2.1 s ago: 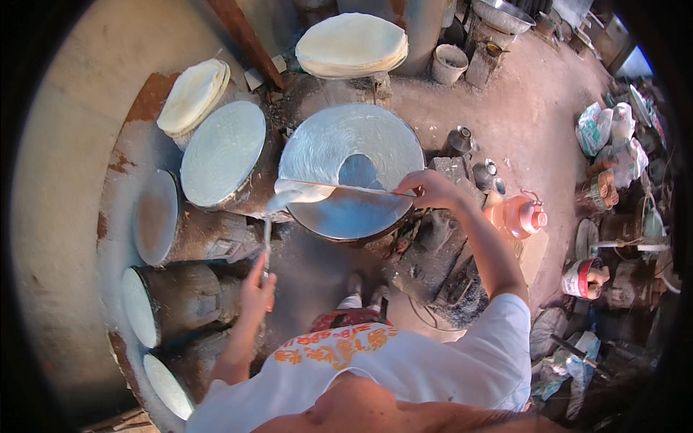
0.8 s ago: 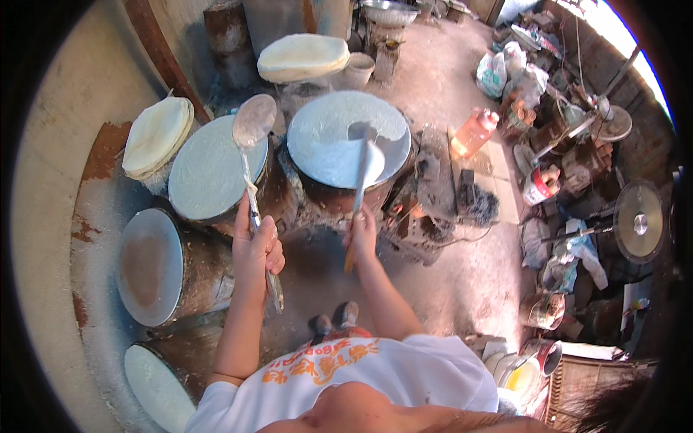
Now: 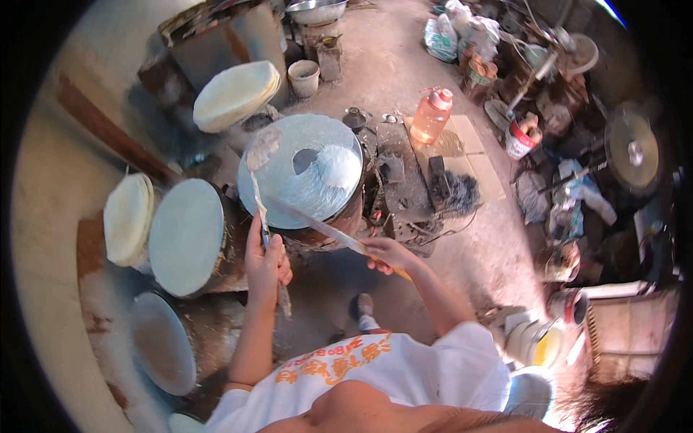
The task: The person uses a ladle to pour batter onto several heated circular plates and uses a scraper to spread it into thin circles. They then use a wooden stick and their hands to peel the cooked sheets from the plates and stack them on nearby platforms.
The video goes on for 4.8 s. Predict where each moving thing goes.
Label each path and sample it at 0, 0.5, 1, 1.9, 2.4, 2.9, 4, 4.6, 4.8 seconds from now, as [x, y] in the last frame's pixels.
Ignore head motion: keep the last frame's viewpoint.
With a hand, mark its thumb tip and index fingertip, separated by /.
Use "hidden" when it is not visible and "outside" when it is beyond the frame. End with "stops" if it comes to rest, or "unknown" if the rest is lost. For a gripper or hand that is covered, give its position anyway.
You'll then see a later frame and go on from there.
metal ladle: [258, 198] [293, 157] [284, 137] [289, 191] [169, 314] [153, 323] [138, 343] [144, 378] [145, 377]
long flat wooden scraper: [336, 235] [382, 161] [336, 168] [324, 183] [322, 253] [181, 310] [157, 307] [148, 306] [149, 323]
left hand: [280, 234]/[264, 211] [309, 196]/[294, 177] [280, 152]/[286, 154] [289, 197]/[286, 213] [160, 320]/[171, 338] [155, 327]/[153, 323] [156, 353]/[145, 348] [166, 383]/[155, 380] [165, 378]/[155, 379]
right hand: [372, 234]/[363, 231] [385, 185]/[378, 172] [379, 198]/[369, 182] [350, 215]/[350, 202] [348, 262]/[341, 251] [204, 321]/[193, 309] [190, 316]/[178, 314] [174, 302]/[165, 305] [170, 309]/[164, 315]

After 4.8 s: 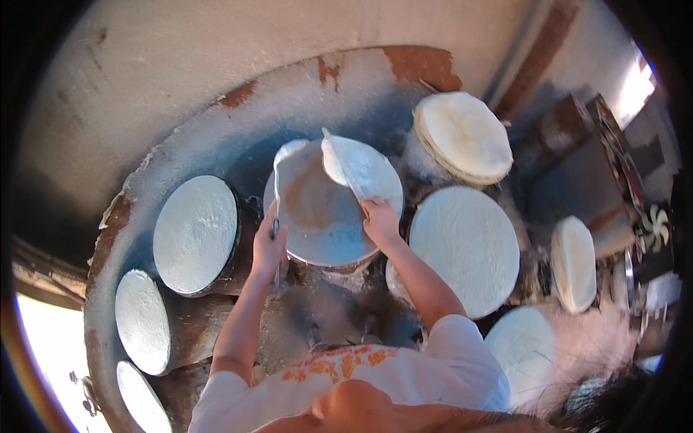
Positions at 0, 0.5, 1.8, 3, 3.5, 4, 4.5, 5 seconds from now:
metal ladle: [277, 182] [283, 203] [308, 287] [179, 261] [158, 260] [232, 224] [310, 209] [322, 161]
long flat wooden scraper: [348, 176] [366, 165] [333, 218] [275, 248] [351, 257] [393, 232] [366, 191] [396, 218]
left hand: [286, 221]/[278, 198] [297, 250]/[282, 228] [316, 331]/[307, 309] [214, 319]/[189, 278] [194, 317]/[172, 283] [249, 292]/[233, 253] [309, 276]/[301, 239] [309, 208]/[307, 180]
right hand: [373, 214]/[363, 202] [386, 192]/[377, 181] [377, 211]/[366, 209] [280, 266]/[281, 260] [343, 278]/[345, 271] [393, 258]/[392, 248] [376, 238]/[379, 226] [391, 260]/[394, 256]

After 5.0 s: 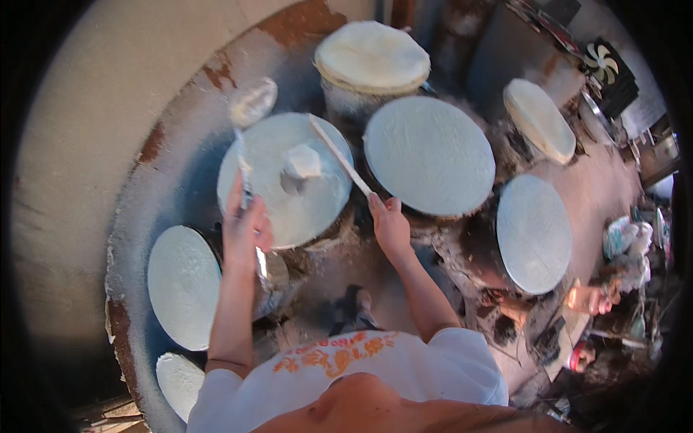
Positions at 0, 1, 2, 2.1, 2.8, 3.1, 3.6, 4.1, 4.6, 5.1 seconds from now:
metal ladle: [243, 152] [270, 225] outside outside outside stops
long flat wooden scraper: [346, 166] [331, 232] outside outside outside outside outside [146, 428] [169, 372] [141, 348]
thin round cooked sheet: outside outside outside outside outside outside outside outside [192, 416] [195, 407]
left hand: [256, 200]/[241, 178] [281, 224]/[280, 230] outside outside outside outside outside outside outside outside
right hand: [365, 205]/[366, 200] [360, 267]/[357, 256] [313, 419]/[299, 415] [313, 423]/[299, 420] outside outside outside [175, 421]/[173, 422] [215, 374]/[212, 376] [189, 355]/[188, 356]

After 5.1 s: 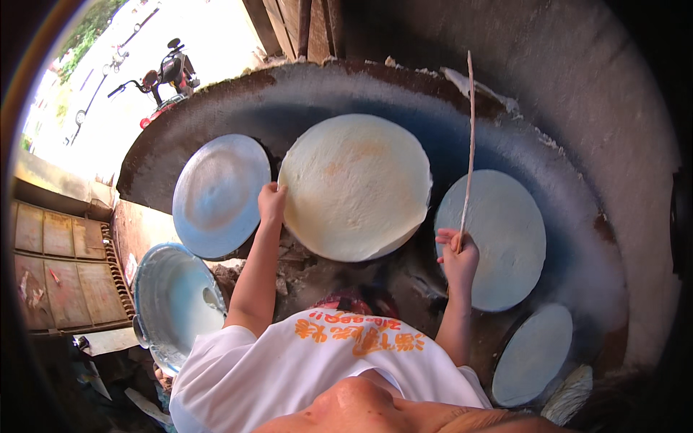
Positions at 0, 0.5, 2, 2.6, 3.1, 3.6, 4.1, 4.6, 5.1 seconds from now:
metal ladle: [213, 300] [213, 300] [213, 300] [213, 300] [213, 300] [213, 300] [215, 302] [215, 290] [151, 309]
long flat wooden scraper: [470, 162] [471, 127] hidden outside outside [383, 324] [203, 268] [213, 297] [189, 317]
thin round cooked sheet: [355, 187] [373, 185] [578, 413] [563, 407] stops
left hand: [284, 187]/[278, 183] [309, 178]/[304, 185] [609, 392]/[615, 390] [558, 380]/[555, 377] [524, 397]/[527, 394] [233, 315]/[218, 303] [224, 306]/[221, 299] [225, 299]/[221, 293] [160, 314]/[161, 324]
right hand: [449, 245]/[451, 249] [463, 212]/[461, 210] outside [535, 432]/[537, 432] outside [380, 374]/[376, 374] [211, 287]/[218, 284] [230, 311]/[227, 301] [207, 333]/[201, 319]

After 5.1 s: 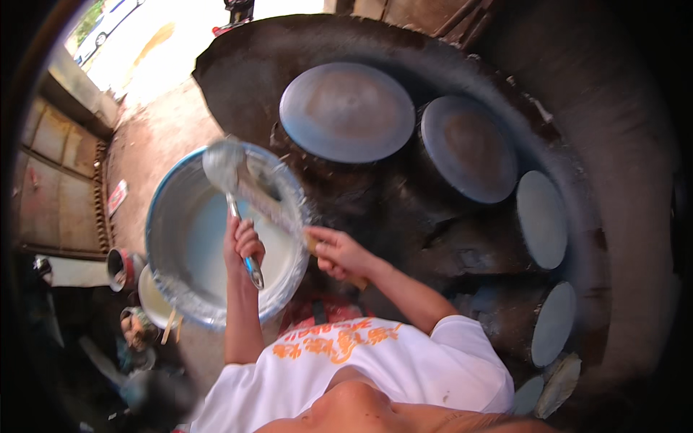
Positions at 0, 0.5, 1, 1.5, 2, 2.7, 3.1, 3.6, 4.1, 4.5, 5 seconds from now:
metal ladle: [232, 199] [104, 137] [219, 190] [533, 153] [508, 168] [486, 136] [482, 124] [543, 140] [585, 145] [582, 143] [468, 110]
long flat wooden scraper: [290, 225] [229, 167] [282, 230] [458, 229] [493, 206] [498, 190] [499, 159] [487, 148] [485, 154] [486, 158] [489, 139]
left hand: [234, 214]/[234, 228] [105, 192]/[114, 223] [210, 203]/[199, 227] [507, 146]/[496, 151] [496, 172]/[497, 160] [462, 150]/[473, 137] [465, 126]/[455, 128] [529, 166]/[524, 179] [598, 214]/[595, 182] [594, 208]/[599, 181] [480, 152]/[461, 121]
right hand: [318, 249]/[305, 232] [281, 226]/[259, 195] [308, 267]/[296, 253] [443, 276]/[454, 266] [472, 224]/[483, 218] [480, 214]/[489, 204] [487, 195]/[494, 185] [485, 181]/[483, 170] [494, 192]/[492, 180] [500, 192]/[497, 182] [501, 169]/[498, 162]

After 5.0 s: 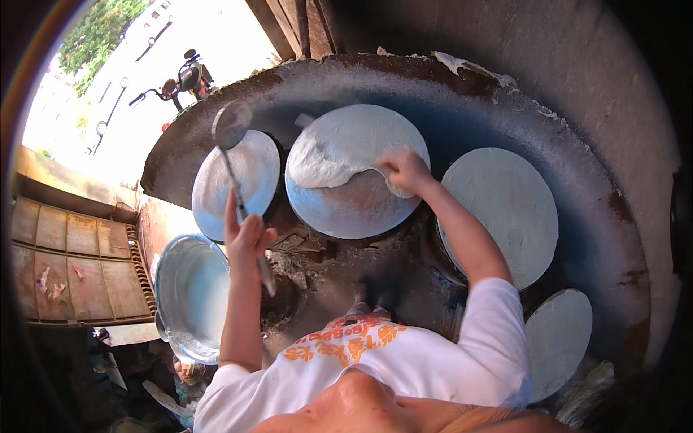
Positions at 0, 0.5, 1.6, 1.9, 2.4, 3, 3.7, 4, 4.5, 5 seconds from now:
metal ladle: [233, 179] [270, 222] [171, 240] [179, 236] [244, 219] [322, 192] [301, 222] [230, 195] [235, 184] [227, 165]
long flat wooden scraper: [352, 146] [337, 187] [330, 228] [336, 254] [353, 259] [407, 228] [320, 201] [323, 216] [268, 203] [260, 201]
left hand: [255, 218]/[235, 193] [284, 257]/[273, 233] [181, 279]/[182, 245] [194, 278]/[190, 244] [255, 265]/[251, 227] [318, 198]/[317, 197] [294, 217]/[284, 229] [225, 197]/[219, 212] [233, 197]/[235, 189] [230, 190]/[229, 172]
right hand: [390, 172]/[380, 166] [392, 200]/[376, 192] [320, 239]/[326, 235] [332, 280]/[338, 270] [374, 281]/[377, 271] [409, 260]/[414, 248] [338, 255]/[341, 242] [334, 260]/[342, 247] [276, 237]/[275, 224] [268, 236]/[262, 224]

